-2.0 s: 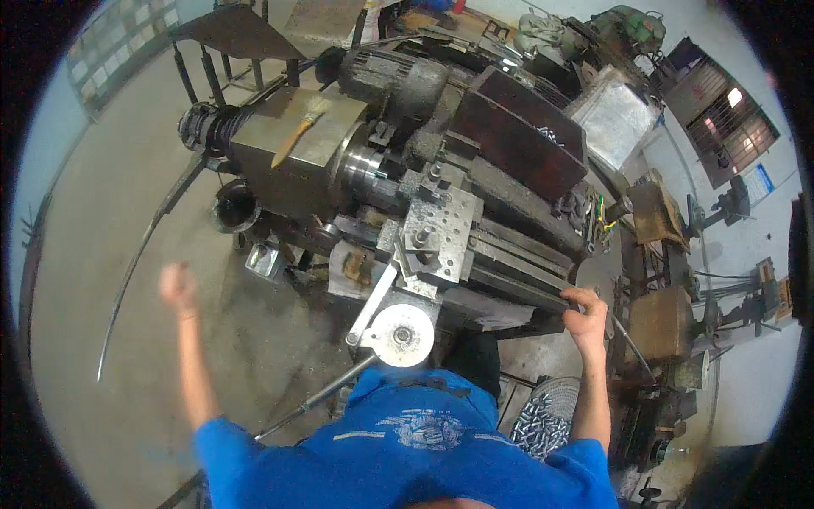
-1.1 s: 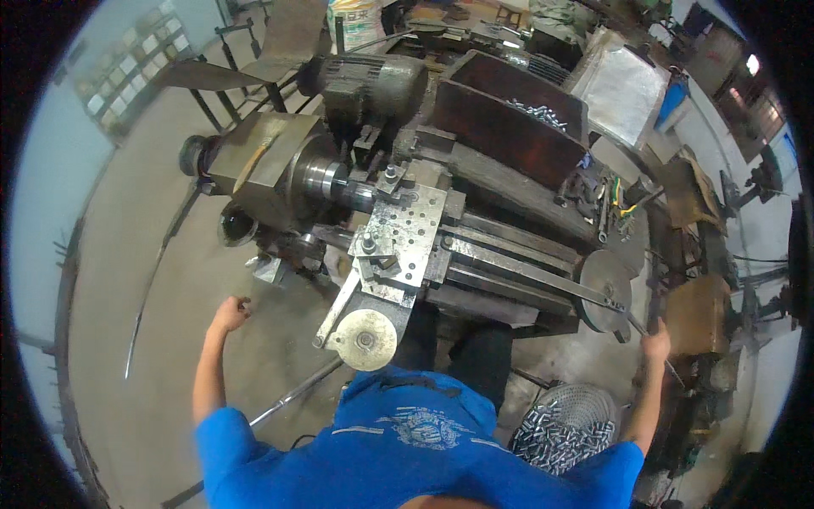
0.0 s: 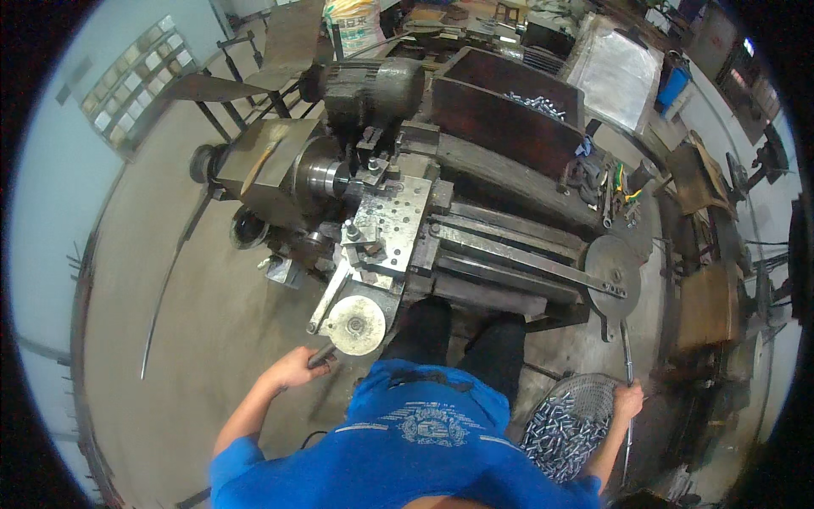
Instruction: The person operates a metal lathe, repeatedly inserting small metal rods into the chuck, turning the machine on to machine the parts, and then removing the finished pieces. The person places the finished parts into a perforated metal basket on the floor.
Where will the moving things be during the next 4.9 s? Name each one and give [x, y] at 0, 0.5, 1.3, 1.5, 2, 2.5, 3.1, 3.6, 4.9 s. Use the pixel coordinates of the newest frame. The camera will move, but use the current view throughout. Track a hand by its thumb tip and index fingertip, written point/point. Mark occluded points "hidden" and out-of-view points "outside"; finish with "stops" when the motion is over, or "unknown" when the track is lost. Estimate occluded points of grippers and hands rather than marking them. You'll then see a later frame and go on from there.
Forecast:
cross-slide lever with brass disc: [303, 369] [305, 376] [311, 375] [311, 378] [310, 381] [310, 382] [310, 386] [309, 387] [306, 392]
carriage feed lever with steel disc: [630, 394] [628, 412] [615, 408] [615, 409] [613, 414] [609, 418] [605, 420] [603, 424] [592, 431]
perforated steel tool carriage: [390, 223] [394, 225] [395, 231] [395, 235] [395, 236] [394, 238] [394, 241] [393, 244] [387, 248]
left hand: [326, 371]/[330, 361] [333, 378]/[334, 369] [339, 376]/[344, 368] [338, 378]/[342, 371] [336, 381]/[342, 374] [336, 384]/[343, 377] [334, 388]/[343, 380] [333, 390]/[342, 383] [330, 396]/[336, 390]
right hand: [622, 386]/[633, 382] [609, 469]/[614, 470] [584, 483]/[588, 490] [582, 485]/[588, 491] [579, 489]/[584, 497] [575, 493]/[580, 500] [566, 495]/[574, 501] [563, 499]/[567, 506] [549, 506]/outside

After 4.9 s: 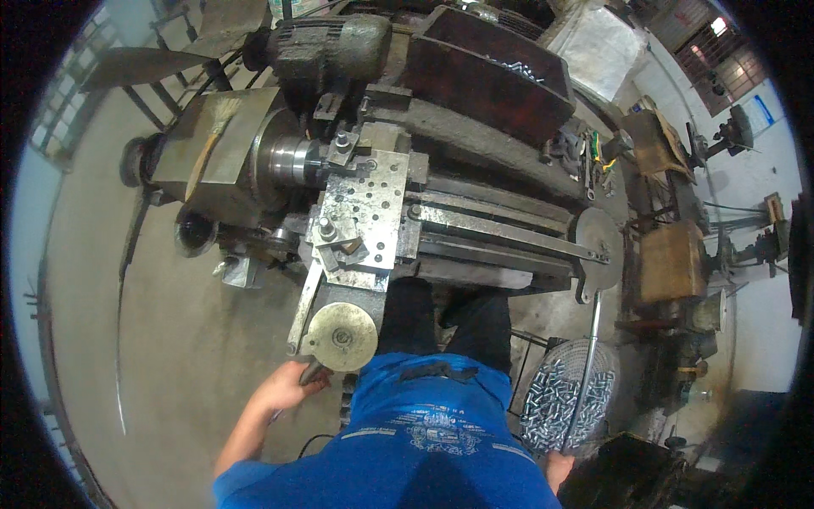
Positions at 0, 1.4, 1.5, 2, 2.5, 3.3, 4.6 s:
long curved collet lever: [122, 280] [122, 280] [122, 280] [122, 280] [122, 280] [122, 280] [153, 319]
cross-slide lever with brass disc: [296, 388] [283, 385] [281, 391] [286, 403] [308, 386] stops
carriage feed lever with steel disc: [586, 378] [613, 356] [627, 350] [658, 291] [655, 313] hidden [674, 349]
perforated steel tool carriage: [364, 209] [431, 202] [445, 197] [421, 189] [392, 193] stops
small metal rod: [313, 163] [313, 163] [313, 163] [313, 163] [313, 163] [313, 163] [309, 137]
left hand: [323, 387]/[327, 377] [310, 373]/[306, 368] [306, 375]/[302, 370] [323, 389]/[313, 383] [228, 268]/[221, 261] [213, 262]/[211, 255] [178, 347]/[169, 353]
right hand: [553, 454]/[555, 459] [596, 367]/[615, 359] [616, 354]/[630, 344] [650, 292]/[660, 288] [644, 317]/[657, 308] [435, 145]/[419, 115] [339, 155]/[321, 143]

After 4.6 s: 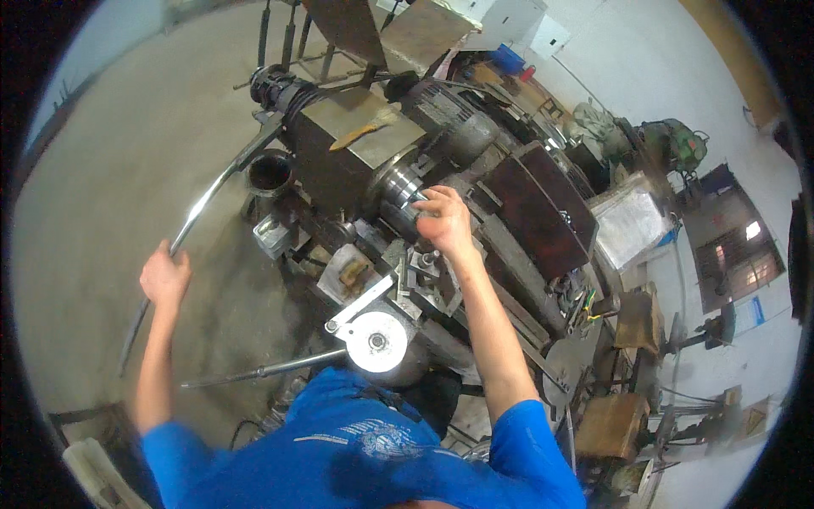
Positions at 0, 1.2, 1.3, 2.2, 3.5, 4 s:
long curved collet lever: [193, 214] [218, 196] stops
wooden-handled brush: [360, 132] [360, 132] [360, 132] [360, 132] [411, 210] [429, 166]
small metal rod: [420, 197] [492, 294] [490, 293] [546, 242] hidden hidden
left hand: [183, 255]/[168, 251] [474, 265]/[476, 242] [485, 275]/[485, 252] [358, 198]/[370, 178] [404, 216]/[397, 215] [420, 170]/[423, 163]
right hand: [425, 222]/[418, 205] [508, 326]/[481, 307] [505, 327]/[477, 305] [544, 258]/[543, 248] [488, 368]/[486, 350] [491, 377]/[490, 361]

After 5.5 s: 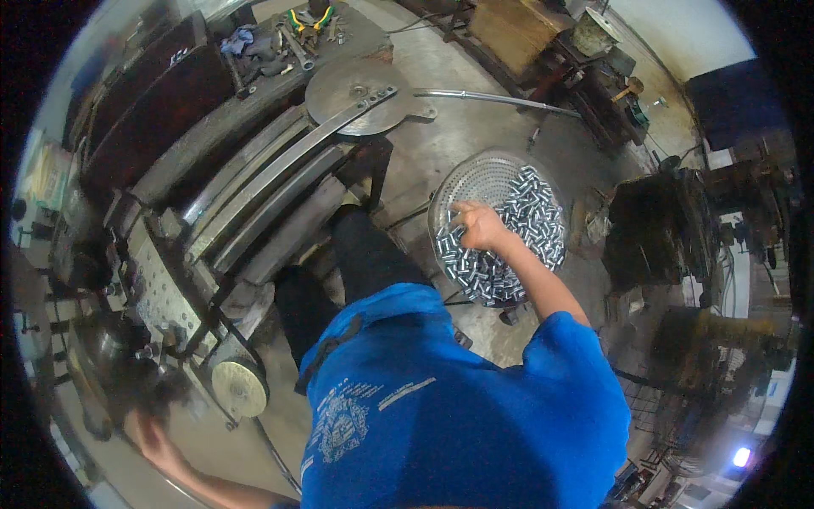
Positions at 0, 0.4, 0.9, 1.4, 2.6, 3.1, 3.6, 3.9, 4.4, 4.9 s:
long curved collet lever: [178, 482] [178, 482] [178, 482] [178, 482] [178, 482] [178, 482] [187, 483] [184, 478] [167, 486] [162, 487]
small metal rod: hidden hidden hidden [446, 204] [204, 330] [117, 327] [126, 311] [127, 312] [113, 306] [117, 317]
left hand: [147, 419]/[133, 407] [155, 420]/[144, 410] [155, 401]/[144, 384] [157, 400]/[144, 382] [197, 328]/[223, 334] [156, 441]/[152, 431] [227, 508]/[224, 507] [231, 506]/[228, 507] outside [194, 409]/[190, 409]
right hand: [468, 236]/[456, 223] [463, 228]/[454, 218] [454, 216]/[444, 206] [451, 226]/[451, 220] [251, 337]/[219, 336] [138, 321]/[131, 319] [138, 304]/[133, 303] [138, 305]/[131, 303] [127, 299]/[119, 298] [195, 228]/[164, 226]

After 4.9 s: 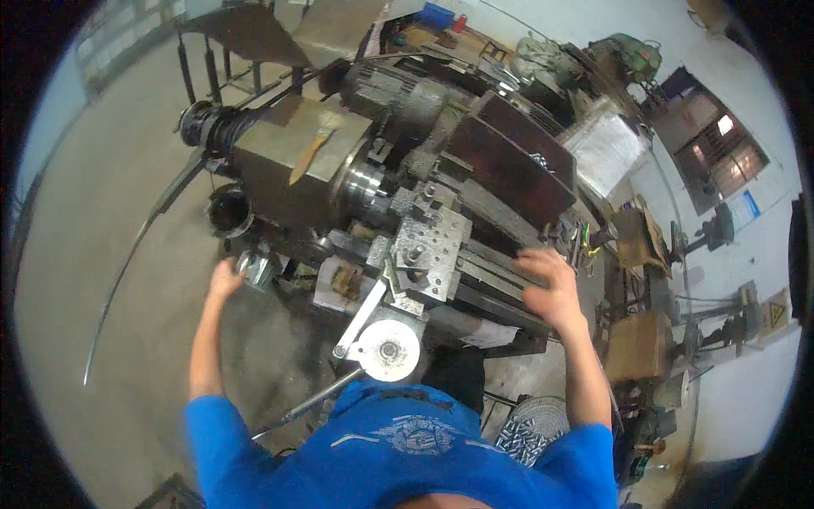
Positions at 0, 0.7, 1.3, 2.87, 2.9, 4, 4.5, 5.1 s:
cross-slide lever with brass disc: [305, 406] [305, 406] [307, 395] [316, 404] [319, 401] [328, 399] stops
carriage feed lever with steel disc: [618, 414] [608, 386] [596, 401] [558, 431] stops
perforated steel tool carriage: [430, 249] [430, 249] [437, 252] [412, 252] [411, 251] [404, 252] stops
left hand: [236, 270]/[230, 263] [234, 311]/[230, 297] [327, 394]/[321, 384] [331, 400]/[335, 396] [332, 400]/[336, 396] [338, 399]/[340, 397] [339, 401]/[344, 396] [341, 403]/[346, 397]
right hand: [531, 292]/[520, 263] [599, 380]/[608, 364] [589, 403]/[594, 399] [540, 494]/[541, 497] [539, 496]/[541, 499] [526, 502]/[535, 501] [524, 500]/[533, 500] [526, 501]/[527, 505]

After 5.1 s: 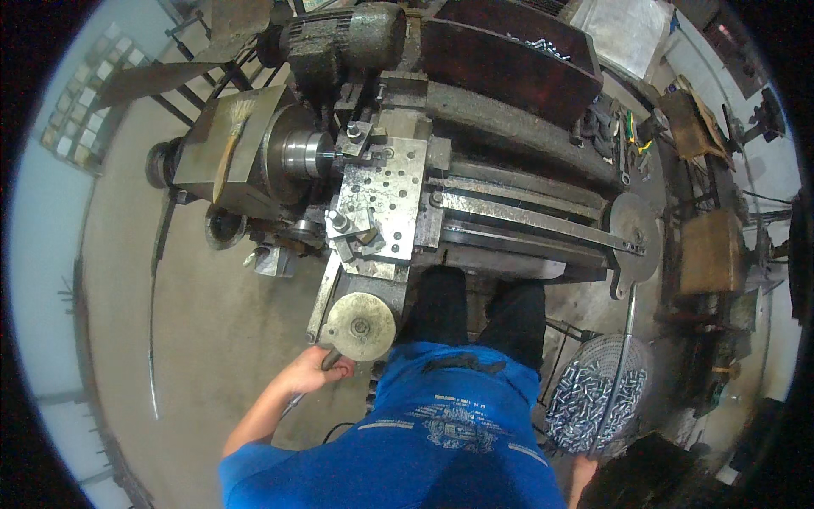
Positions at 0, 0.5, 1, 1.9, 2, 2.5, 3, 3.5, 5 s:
cross-slide lever with brass disc: [312, 378] [311, 379] [312, 378] [310, 380] [312, 380] [296, 386] stops
carriage feed lever with steel disc: [619, 375] [616, 376] [614, 380] [637, 357] [653, 352] [686, 283] [691, 315] stops
small metal rod: [326, 154] [326, 154] [326, 154] [326, 154] [326, 154] [326, 154] [326, 154] [326, 154] [352, 181]
left hand: [344, 374]/[351, 365] [344, 373]/[352, 366] [346, 374]/[353, 366] [340, 368]/[335, 360] [340, 369]/[332, 362] [291, 331]/[295, 324] [268, 257]/[261, 254] [268, 258]/[261, 252] [295, 259]/[281, 207]
right hand: [583, 455]/[584, 458] [575, 457]/[584, 455] [572, 455]/[582, 455] [621, 361]/[640, 351] [644, 348]/[656, 343] [684, 283]/[691, 278] [646, 338]/[654, 326] [615, 218]/[609, 198] [382, 241]/[359, 199]

